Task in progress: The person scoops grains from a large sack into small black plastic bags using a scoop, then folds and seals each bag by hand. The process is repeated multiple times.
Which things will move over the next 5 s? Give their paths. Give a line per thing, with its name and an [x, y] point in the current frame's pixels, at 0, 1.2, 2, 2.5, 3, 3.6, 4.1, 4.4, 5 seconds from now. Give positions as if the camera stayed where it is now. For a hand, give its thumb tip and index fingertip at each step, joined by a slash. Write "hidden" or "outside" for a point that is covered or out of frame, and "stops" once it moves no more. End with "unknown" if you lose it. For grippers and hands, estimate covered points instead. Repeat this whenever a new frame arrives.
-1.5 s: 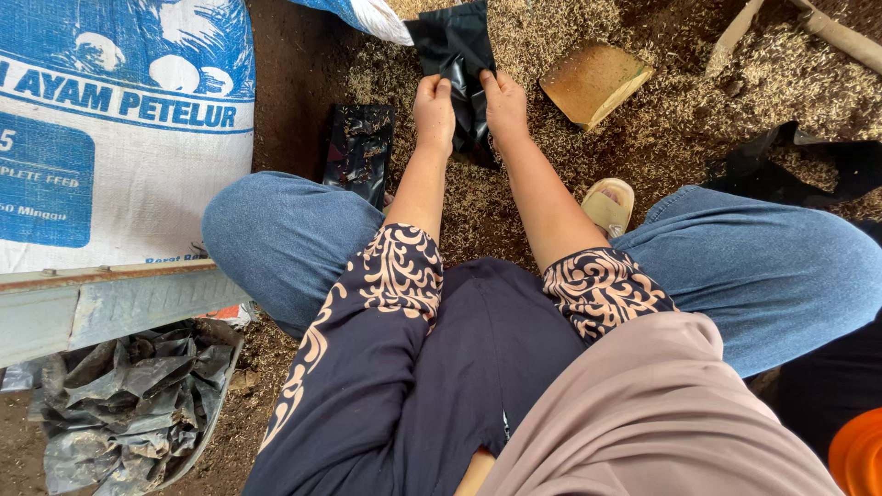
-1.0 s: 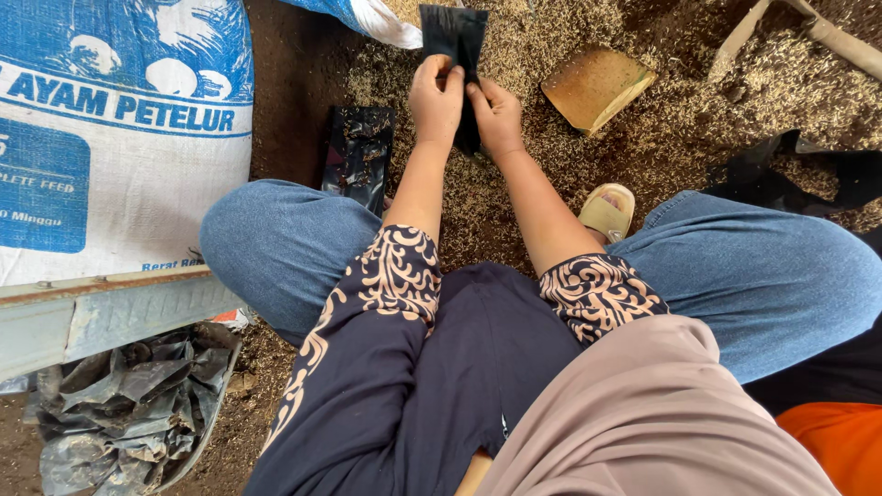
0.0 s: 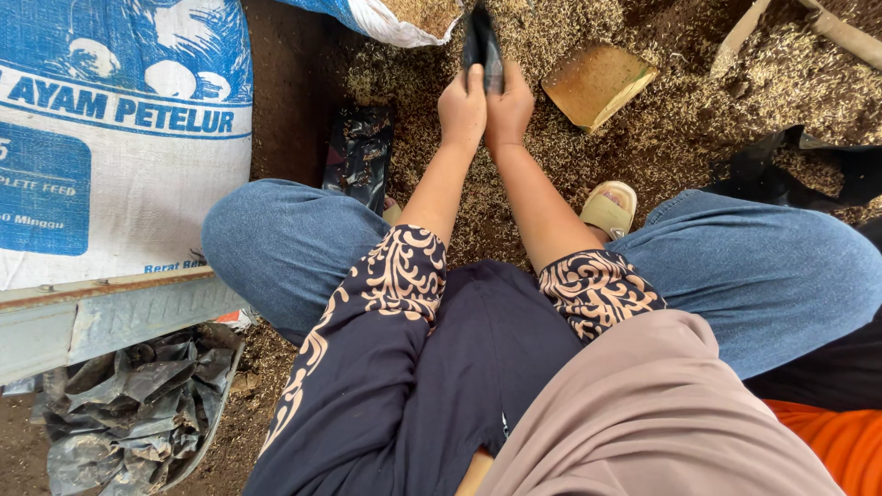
black plastic bag with punched holes: [481, 55] [389, 147] [368, 157] stops
glossy black plastic bag: hidden [398, 32] [473, 83] [470, 81] [478, 60] [504, 72] [481, 66] [509, 66] [461, 99]
left hand: [476, 72]/[483, 78] [368, 19]/[383, 12] [484, 56]/[479, 41] [469, 53]/[478, 49] [446, 54]/[443, 59] [488, 62]/[472, 71] [459, 55]/[452, 61] [476, 79]/[471, 74] [445, 54]/[448, 49]
right hand: [492, 71]/[490, 80] [432, 103]/[453, 98] [489, 39]/[482, 39] [486, 44]/[486, 41] [515, 49]/[511, 51] [527, 25]/[527, 48] [506, 69]/[506, 66] [509, 64]/[510, 52] [500, 113]/[482, 84]

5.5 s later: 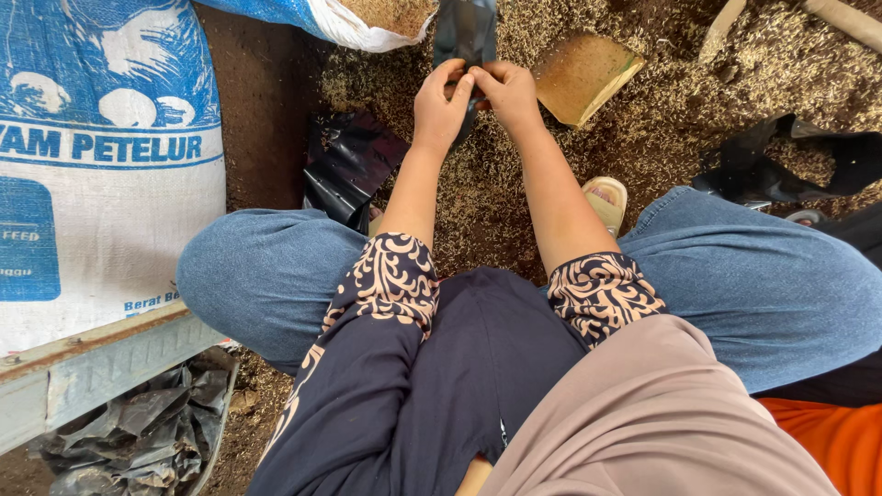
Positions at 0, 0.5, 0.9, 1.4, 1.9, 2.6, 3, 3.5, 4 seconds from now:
glossy black plastic bag: [466, 52] [481, 64] [474, 64] [466, 69] [462, 49] [494, 62] [459, 62] [479, 57] [494, 76]
left hand: [471, 77]/[466, 64] [470, 73]/[470, 60] [462, 68]/[466, 62] [425, 61]/[424, 67] [454, 80]/[450, 79] [466, 97]/[461, 91] [443, 58]/[439, 62] [432, 58]/[425, 57] [453, 90]/[436, 31]
right hand: [477, 69]/[473, 74] [479, 63]/[473, 66] [476, 62]/[471, 65] [501, 55]/[497, 63] [468, 90]/[483, 87] [514, 57]/[516, 43] [494, 68]/[487, 54] [516, 51]/[518, 36] [545, 53]/[533, 31]

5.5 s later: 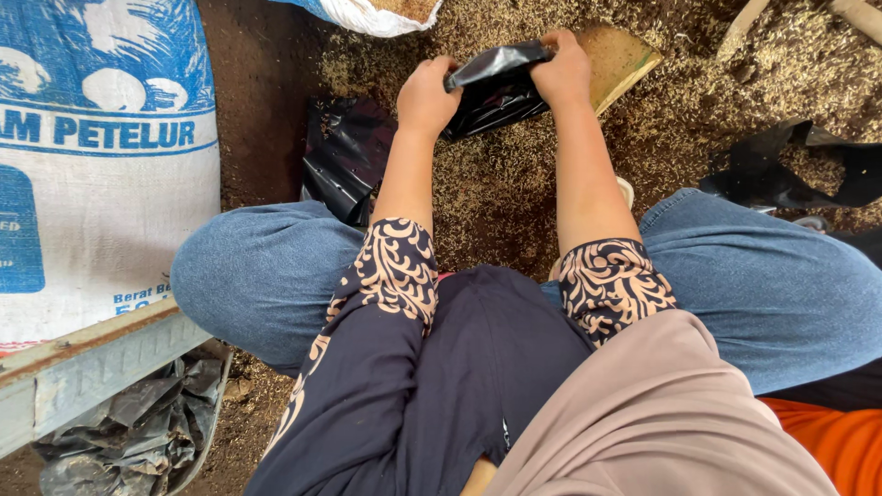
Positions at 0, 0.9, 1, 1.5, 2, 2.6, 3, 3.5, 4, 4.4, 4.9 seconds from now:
glossy black plastic bag: [496, 90] [521, 99] [521, 99] [521, 99] [521, 99] [521, 99] [521, 99] [521, 99] [510, 114] [521, 32] [529, 28]
yellowish curved scoop: [613, 66] [614, 46] [615, 45] [615, 46] [614, 47] outside [589, 9] [589, 34] [597, 18] outside [582, 16]
left hand: [449, 90]/[445, 57] outside outside outside outside outside/[462, 4] outside [576, 29]/[554, 18] [485, 92]/[484, 77] [499, 10]/outside [519, 16]/[516, 2]
right hand: [533, 71]/[545, 39] [609, 71]/[647, 74] [609, 73]/[649, 74] [609, 76]/[650, 72] [622, 67]/[663, 72] [621, 37]/outside [576, 42]/[614, 8] [598, 50]/[621, 38] [618, 41]/[616, 37] [632, 15]/outside [574, 19]/outside

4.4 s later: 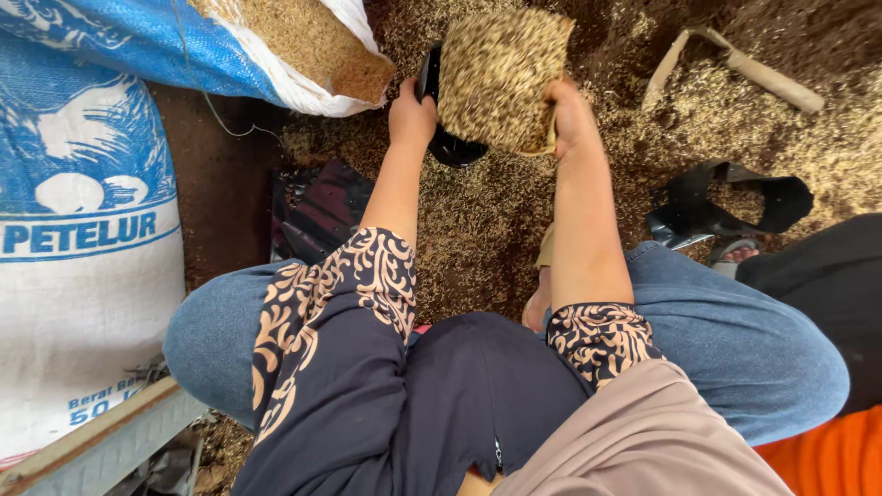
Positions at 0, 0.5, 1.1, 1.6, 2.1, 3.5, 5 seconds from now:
glossy black plastic bag: [448, 117] [454, 116] [427, 126] [428, 135] [434, 100] [433, 99] [457, 125]
yellowish curved scoop: [504, 80] [502, 101] [500, 89] [544, 111] stops
left hand: [425, 97]/[415, 79] [444, 103]/[440, 88] [392, 114]/[386, 98] [380, 129]/[380, 117] [379, 97]/[378, 79] [406, 139]/[400, 132] [432, 110]/[428, 108]
right hand: [546, 97]/[545, 79] [495, 104]/[540, 79] [486, 96]/[540, 31] [490, 116]/[487, 135] [492, 91]/[491, 89] [454, 97]/[457, 93] [437, 136]/[439, 137]

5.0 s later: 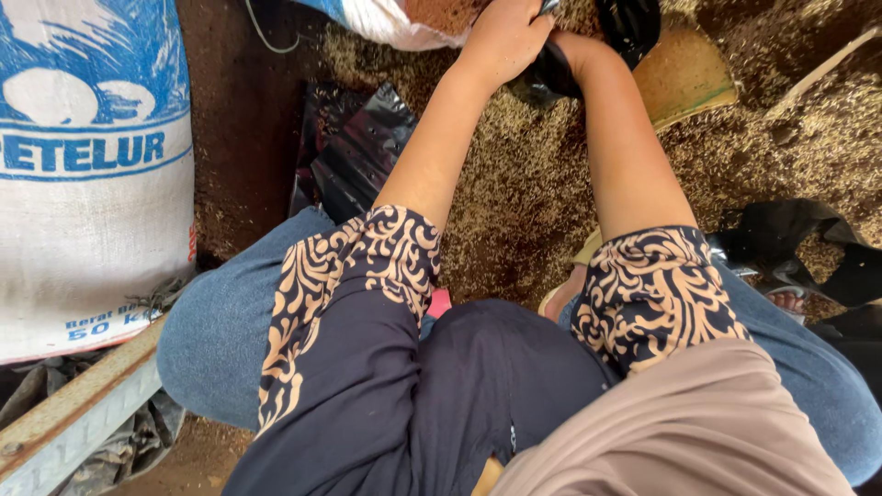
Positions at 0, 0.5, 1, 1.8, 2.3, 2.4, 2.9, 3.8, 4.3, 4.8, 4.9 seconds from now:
glossy black plastic bag: [572, 48] [577, 35] [561, 33] [584, 57] [564, 63] [573, 77] [578, 78] [579, 44] [587, 39] [601, 24] [599, 20]
left hand: [548, 18]/[541, 12] outside outside [575, 8]/outside [600, 80]/[598, 78] [560, 40]/[559, 44] [519, 52]/[525, 27] [544, 21]/[517, 40] [584, 23]/[546, 37] [578, 16]/[572, 28] [577, 12]/[568, 21]
right hand: [531, 49]/[530, 50] [560, 41]/[558, 48] outside [576, 72]/[574, 47] [587, 53]/[563, 55] [599, 35]/[572, 35] [604, 7]/[603, 10] [553, 27]/[549, 32] [565, 20]/[545, 45] [557, 39]/[555, 38] [556, 42]/[555, 39]

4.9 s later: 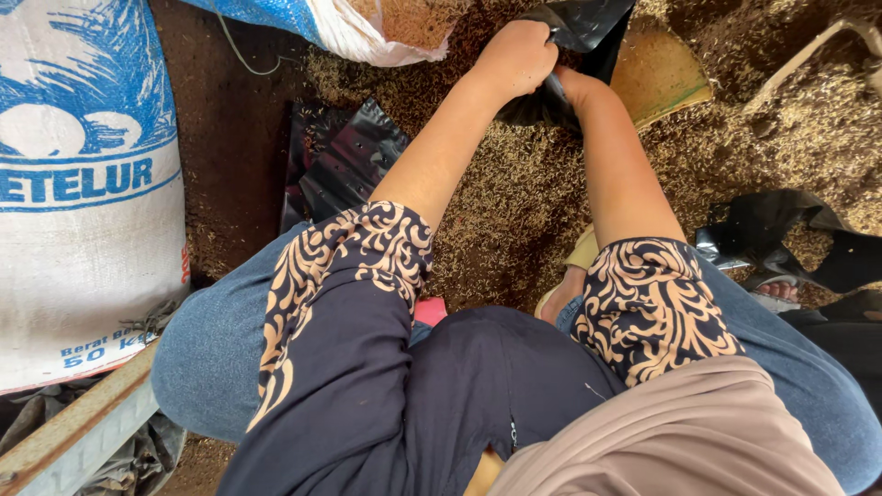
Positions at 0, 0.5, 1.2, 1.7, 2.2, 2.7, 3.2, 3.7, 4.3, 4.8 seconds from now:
glossy black plastic bag: [572, 52] [564, 66] [550, 63] [555, 49] [549, 49] [556, 49] [540, 63] [540, 63] [540, 63] [569, 59]
yellowish curved scoop: [660, 73] [660, 73] [660, 73] [660, 73] [660, 73] [660, 73] [660, 73] [595, 173] [595, 183] [686, 98]
left hand: [549, 45]/[542, 53] [565, 23]/[557, 41] [478, 66]/[488, 35] [474, 50]/[477, 37] [549, 52]/[516, 77] [554, 53]/[534, 68] [482, 66]/[475, 67] [481, 116]/[459, 95] [538, 139]/[537, 128] [589, 35]/[537, 10]
right hand: [534, 73]/[533, 70] [525, 34]/[513, 52] [490, 123]/[510, 149] [509, 111]/[525, 108] [574, 57]/[559, 59] [529, 76]/[527, 87] [668, 103]/[712, 112] [607, 175]/[643, 143] [601, 187]/[612, 171] [757, 63]/[754, 63]

